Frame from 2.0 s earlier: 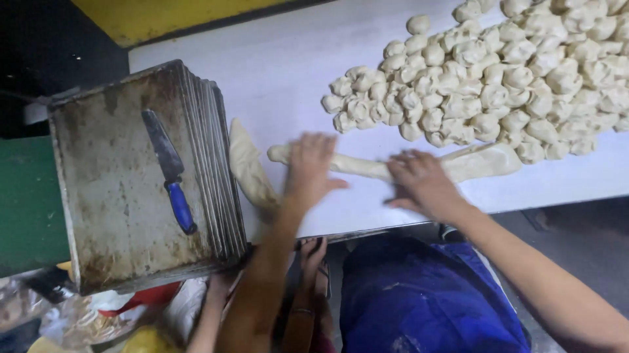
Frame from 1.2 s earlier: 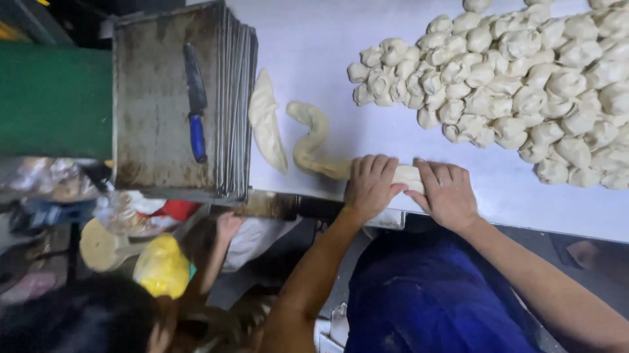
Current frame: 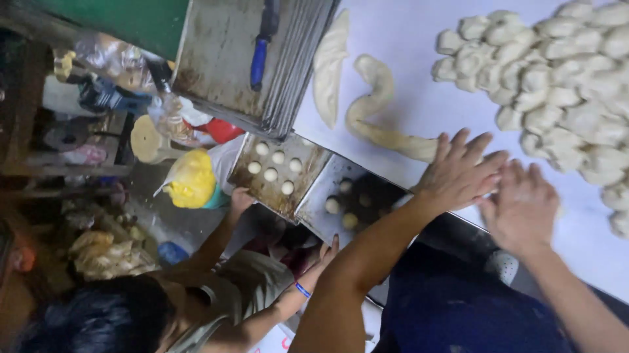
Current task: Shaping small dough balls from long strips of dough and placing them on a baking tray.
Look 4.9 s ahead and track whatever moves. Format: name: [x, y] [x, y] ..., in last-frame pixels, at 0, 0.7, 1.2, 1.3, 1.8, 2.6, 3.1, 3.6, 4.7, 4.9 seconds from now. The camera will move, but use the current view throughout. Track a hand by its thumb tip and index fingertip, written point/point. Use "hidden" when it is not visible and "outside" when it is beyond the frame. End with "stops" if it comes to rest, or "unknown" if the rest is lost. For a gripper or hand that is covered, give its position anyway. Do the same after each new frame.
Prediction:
long dough rope: [408, 145] [400, 139] [391, 137] [380, 139] [383, 148] [379, 150] [375, 142] [370, 137] [368, 135] [362, 132]
left hand: [499, 174]/[505, 151] [463, 153]/[464, 127] [435, 163]/[433, 149] [426, 171]/[428, 156] [420, 175]/[417, 157] [477, 199]/[487, 173] [505, 163]/[502, 162] [468, 180]/[474, 162] [460, 186]/[463, 152] [483, 150]/[477, 148]
right hand: [481, 199]/[506, 161] [467, 197]/[488, 163] [471, 179]/[491, 165] [457, 188]/[478, 176] [464, 187]/[479, 157] [507, 175]/[499, 181] [496, 208]/[479, 215] [499, 155]/[498, 156] [469, 143]/[469, 154] [478, 159]/[468, 168]

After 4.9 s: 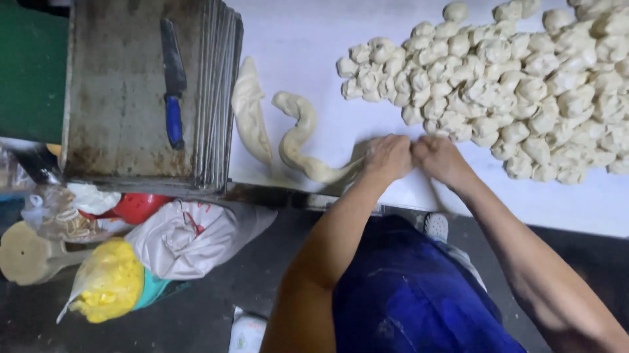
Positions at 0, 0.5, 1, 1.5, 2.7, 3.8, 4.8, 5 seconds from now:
long dough rope: [307, 165] [296, 160] [294, 158] [290, 155] [291, 142] [357, 167] [344, 168] [334, 166]
left hand: [411, 151]/[404, 152] [377, 177]/[373, 164] [390, 145]/[381, 143] [366, 182]/[356, 159] [366, 145]/[360, 148] [419, 192]/[419, 171] [403, 181]/[401, 166] [395, 186]/[398, 166]
right hand: [411, 159]/[406, 169] [385, 151]/[386, 151] [379, 223]/[384, 231] [361, 156]/[365, 164] [306, 246]/[310, 245] [435, 186]/[439, 169] [442, 161]/[451, 158] [402, 162]/[402, 168]

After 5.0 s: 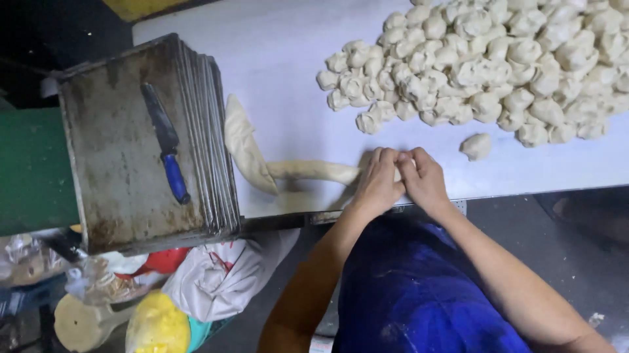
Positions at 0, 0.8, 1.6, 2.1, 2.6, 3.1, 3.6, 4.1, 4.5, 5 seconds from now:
long dough rope: [334, 172] [325, 168] [316, 168] [317, 167] [308, 168] [297, 164] [301, 164] [312, 156] [383, 162] [363, 170]
left hand: [401, 177]/[398, 155] [387, 173]/[381, 157] [368, 177]/[366, 158] [376, 173]/[369, 145] [364, 171]/[359, 158] [339, 169]/[333, 158] [350, 138]/[346, 149] [320, 169]/[305, 154] [381, 186]/[358, 154] [381, 173]/[377, 158]
right hand: [402, 151]/[403, 155] [385, 154]/[386, 158] [367, 153]/[372, 161] [360, 187]/[375, 191] [365, 152]/[366, 158] [346, 148]/[354, 148] [332, 242]/[327, 250] [330, 169]/[326, 150] [400, 173]/[402, 141] [391, 169]/[392, 153]

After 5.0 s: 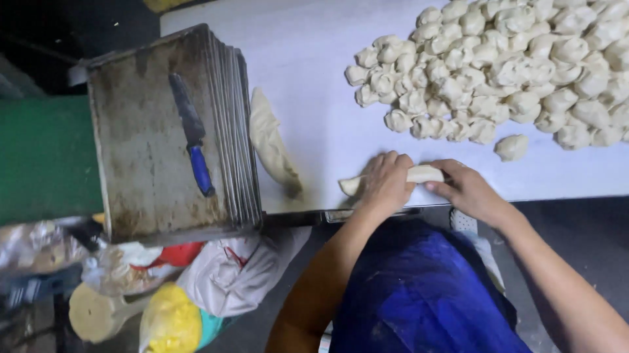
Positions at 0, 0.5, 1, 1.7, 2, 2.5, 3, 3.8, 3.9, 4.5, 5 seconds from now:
long dough rope: [393, 178] [382, 184] [380, 174] [368, 153] [376, 178] [370, 165] [384, 173] [439, 162] [458, 164] [508, 184] [499, 188]
left hand: [411, 182]/[407, 167] [425, 187]/[423, 176] [409, 193]/[404, 155] [402, 151]/[393, 146] [381, 184]/[378, 168] [393, 161]/[391, 159] [382, 181]/[379, 165] [459, 177]/[446, 174] [465, 167]/[454, 168] [507, 205]/[505, 169] [502, 213]/[494, 166]
right hand: [423, 178]/[423, 162] [428, 160]/[426, 170] [429, 157]/[440, 147] [361, 260]/[355, 258] [409, 156]/[410, 154] [401, 165]/[400, 172] [427, 153]/[429, 152] [445, 155]/[444, 157] [458, 152]/[457, 157] [525, 182]/[513, 171] [514, 169]/[505, 174]

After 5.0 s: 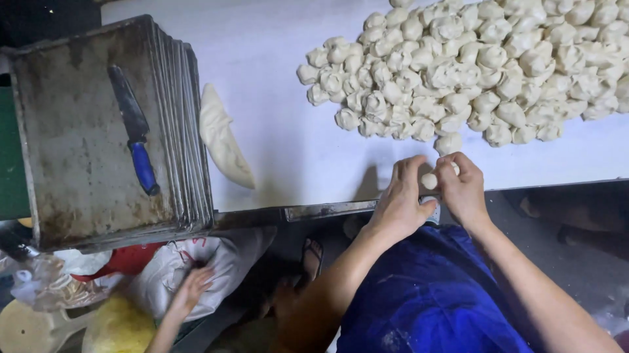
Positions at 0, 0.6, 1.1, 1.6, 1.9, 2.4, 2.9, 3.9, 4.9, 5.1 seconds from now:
long dough rope: [429, 180] [408, 155] hidden hidden hidden hidden hidden hidden hidden hidden
thick tapered dough strip: [221, 139] [221, 139] [221, 139] [221, 139] [221, 139] [217, 140] [395, 174] [390, 152] [319, 170] [324, 172]
left hand: [431, 203]/[423, 160] [422, 158]/[415, 156] [426, 152]/[403, 163] [313, 164]/[301, 167] [256, 158]/[212, 177] [241, 157]/[208, 176] [371, 191]/[357, 165] [389, 150]/[371, 147] [285, 157]/[276, 133] [312, 189]/[295, 153]
right hand: [443, 163]/[436, 168] [415, 144]/[416, 149] [457, 155]/[458, 118] unknown

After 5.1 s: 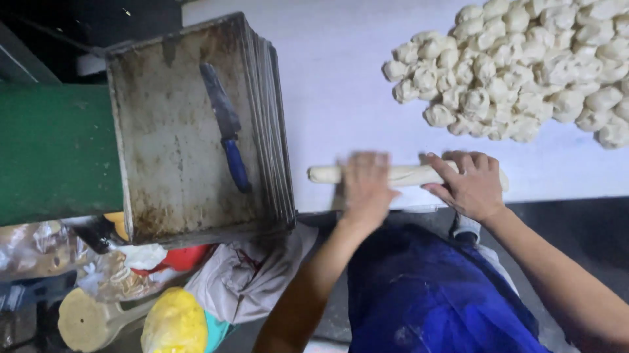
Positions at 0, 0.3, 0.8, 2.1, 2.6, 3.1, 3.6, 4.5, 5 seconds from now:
thick tapered dough strip: [408, 176] [437, 172] [443, 148] [443, 160] [462, 174] [467, 175] [437, 183] [420, 178] [410, 174]
left hand: [394, 193]/[382, 156] [415, 187]/[403, 171] [410, 114]/[404, 106] [420, 138]/[412, 117] [472, 177]/[468, 154] [539, 182]/[540, 161] [522, 184]/[521, 166] [541, 187]/[522, 146] [508, 192]/[502, 161]
right hand: [427, 192]/[426, 160] [474, 184]/[479, 155] [491, 134]/[498, 134] [441, 174]/[438, 148] [558, 192]/[571, 159] [577, 177]/[579, 150] [561, 174]/[551, 162] [627, 219]/[628, 190] [503, 156]/[494, 166]

